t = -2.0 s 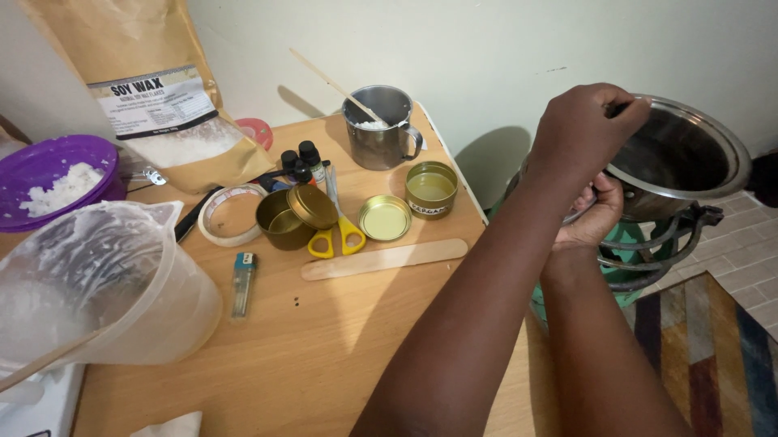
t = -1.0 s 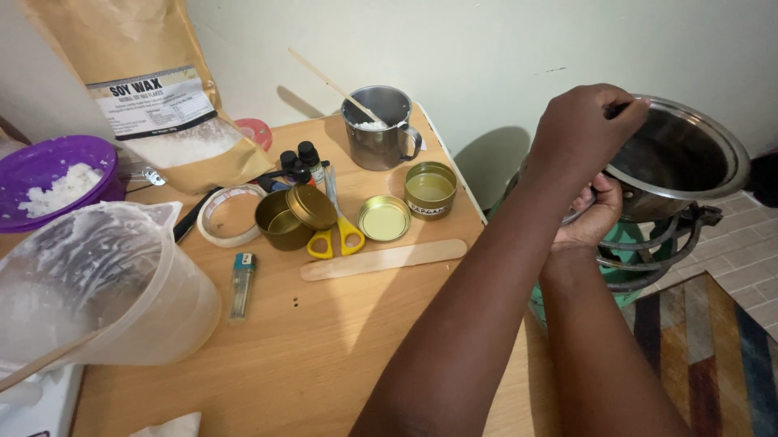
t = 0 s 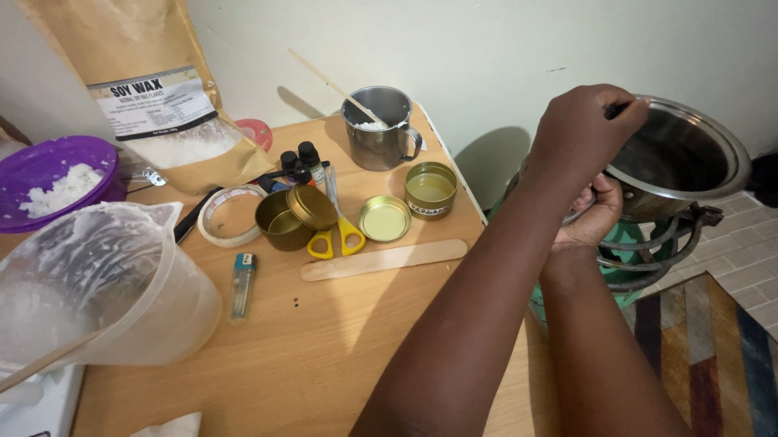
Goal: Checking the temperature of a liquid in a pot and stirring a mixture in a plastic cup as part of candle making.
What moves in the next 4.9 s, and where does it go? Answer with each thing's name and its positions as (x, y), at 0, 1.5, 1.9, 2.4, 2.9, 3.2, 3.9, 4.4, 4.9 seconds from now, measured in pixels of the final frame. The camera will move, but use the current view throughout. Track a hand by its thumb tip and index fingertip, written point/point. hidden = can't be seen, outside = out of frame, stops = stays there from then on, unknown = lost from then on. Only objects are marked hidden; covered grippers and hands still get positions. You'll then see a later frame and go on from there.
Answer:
steel saucepan: (671, 158) (656, 160) (655, 158) (657, 156) (654, 153) (656, 153) (653, 154) (655, 156) (664, 152)
digital probe thermometer: hidden (473, 105) (475, 102) (479, 94) (477, 96) (477, 97) (479, 97) (483, 93) (484, 69)
left hand: (644, 100)/(643, 109) (510, 118)/(503, 91) (511, 118)/(507, 92) (511, 115)/(514, 90) (511, 117)/(513, 89) (510, 118)/(512, 93) (512, 118)/(514, 94) (512, 118)/(518, 92) (507, 103)/(522, 71)

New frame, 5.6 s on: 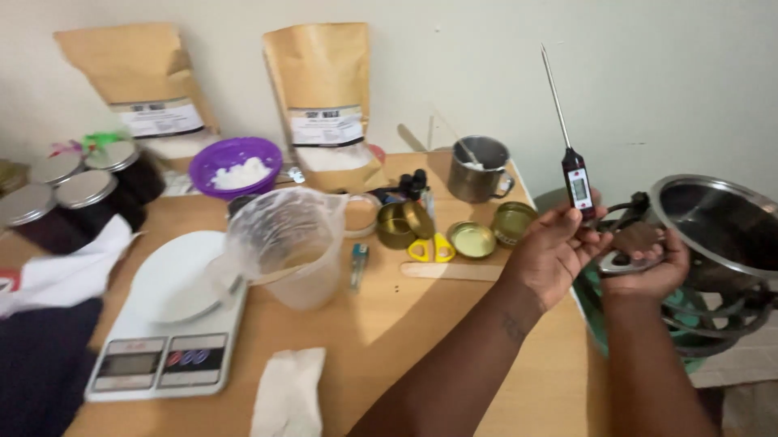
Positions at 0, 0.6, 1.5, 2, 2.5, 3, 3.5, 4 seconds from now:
steel saucepan: (717, 233) (716, 235) (692, 223) stops
digital probe thermometer: (576, 180) (616, 233) (569, 204) stops
left hand: (579, 214)/(593, 198) (614, 266)/(619, 259) (565, 235)/(573, 227) (561, 232)/(569, 224) (558, 231)/(565, 227) (558, 231)/(563, 222) (558, 233)/(566, 227) (557, 230)/(569, 225)
right hand: (670, 232)/(659, 242) (695, 238)/(690, 241) (650, 242)/(616, 226) (662, 283)/(652, 286) (674, 342)/(684, 336) (653, 323)/(656, 333) (651, 314)/(680, 307) (658, 332)/(655, 331)

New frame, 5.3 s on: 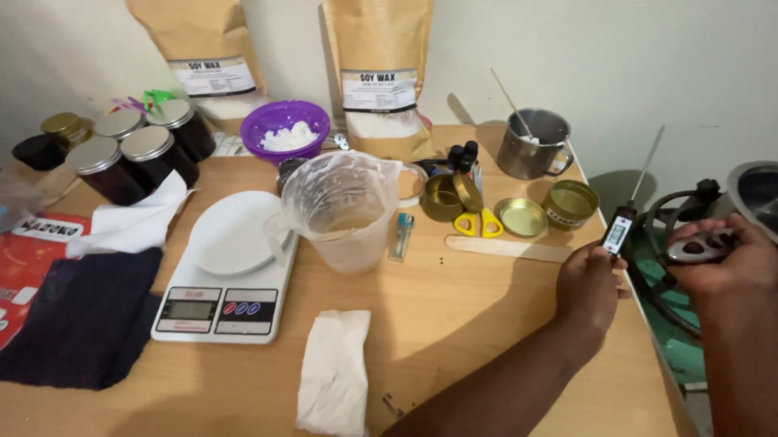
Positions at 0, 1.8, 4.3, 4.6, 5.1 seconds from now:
steel saucepan: (754, 209) (732, 225) (441, 363) stops
digital probe thermometer: (621, 226) (530, 229) (250, 374) stops
clear plastic measuring jug: (342, 210) (342, 210) (342, 210) (336, 216) (340, 158)
wide wooden stirring stick: (340, 232) hidden hidden hidden (356, 181)
left hand: (598, 253)/(619, 252) (509, 267)/(526, 260) (246, 347)/(234, 335) (256, 226)/(263, 225) (252, 167)/(256, 211)
right hand: (727, 217)/(730, 224) outside/(776, 368) (524, 402)/outside (354, 278)/(369, 285) (346, 187)/(335, 174)

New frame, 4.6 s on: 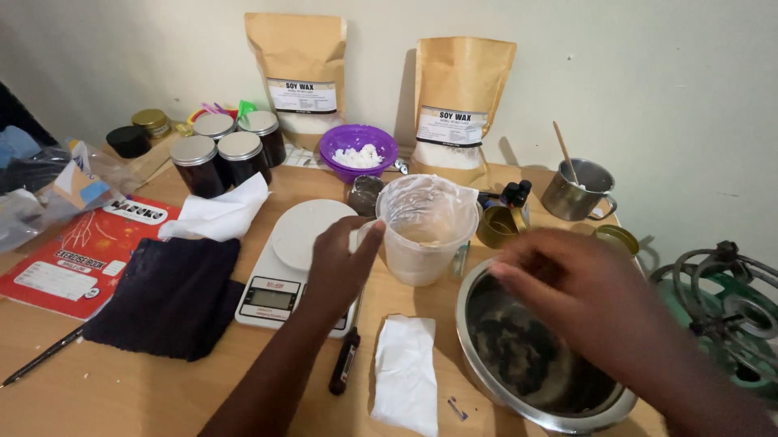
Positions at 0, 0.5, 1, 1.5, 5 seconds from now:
clear plastic measuring jug: (425, 227) (456, 176) (572, 292) (562, 312) (479, 277)
wide wooden stirring stick: hidden (472, 197) (659, 269) (579, 281) (505, 262)
left hand: (379, 224)/(367, 226) (408, 174)/(400, 210) (501, 253)/(484, 284) (498, 277)/(485, 298) (461, 431)/(463, 427)
right hand: (493, 271)/(497, 280) (500, 197)/(487, 186) (699, 212)/(685, 210) (589, 246)/(579, 260) (528, 243)/(517, 247)

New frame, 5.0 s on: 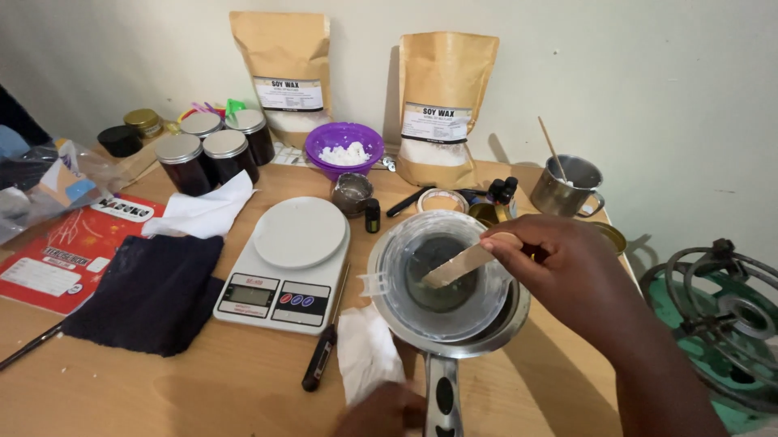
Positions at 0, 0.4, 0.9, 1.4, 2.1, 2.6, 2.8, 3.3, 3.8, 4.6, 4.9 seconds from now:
clear plastic measuring jug: (442, 277) (442, 277) (442, 273) (449, 265) (456, 260) (449, 249) (445, 253) (438, 263) (436, 264) (433, 250) (429, 248)
wide wooden stirring stick: (468, 261) (470, 258) (469, 257) (472, 252) (490, 242) (502, 236) (508, 234) (506, 230) (494, 232) (488, 242) (483, 242)
left hand: (431, 433)/(435, 429) (346, 338)/(353, 279) (373, 315)/(361, 295) (384, 234)/(389, 212) (421, 194)/(407, 222) (417, 190)/(399, 207) (412, 190)/(385, 206) (403, 193)/(377, 223) (391, 199)/(370, 234) (378, 208)/(387, 226) (375, 209)/(383, 228)
right hand: (490, 241)/(482, 246) (492, 240)/(481, 242) (492, 240)/(483, 240) (493, 241)/(483, 237) (517, 220)/(498, 223) (525, 212)/(508, 216) (529, 209)/(513, 215) (530, 210)/(511, 213) (519, 216)/(504, 214) (520, 222)/(504, 220) (519, 228)/(500, 223)

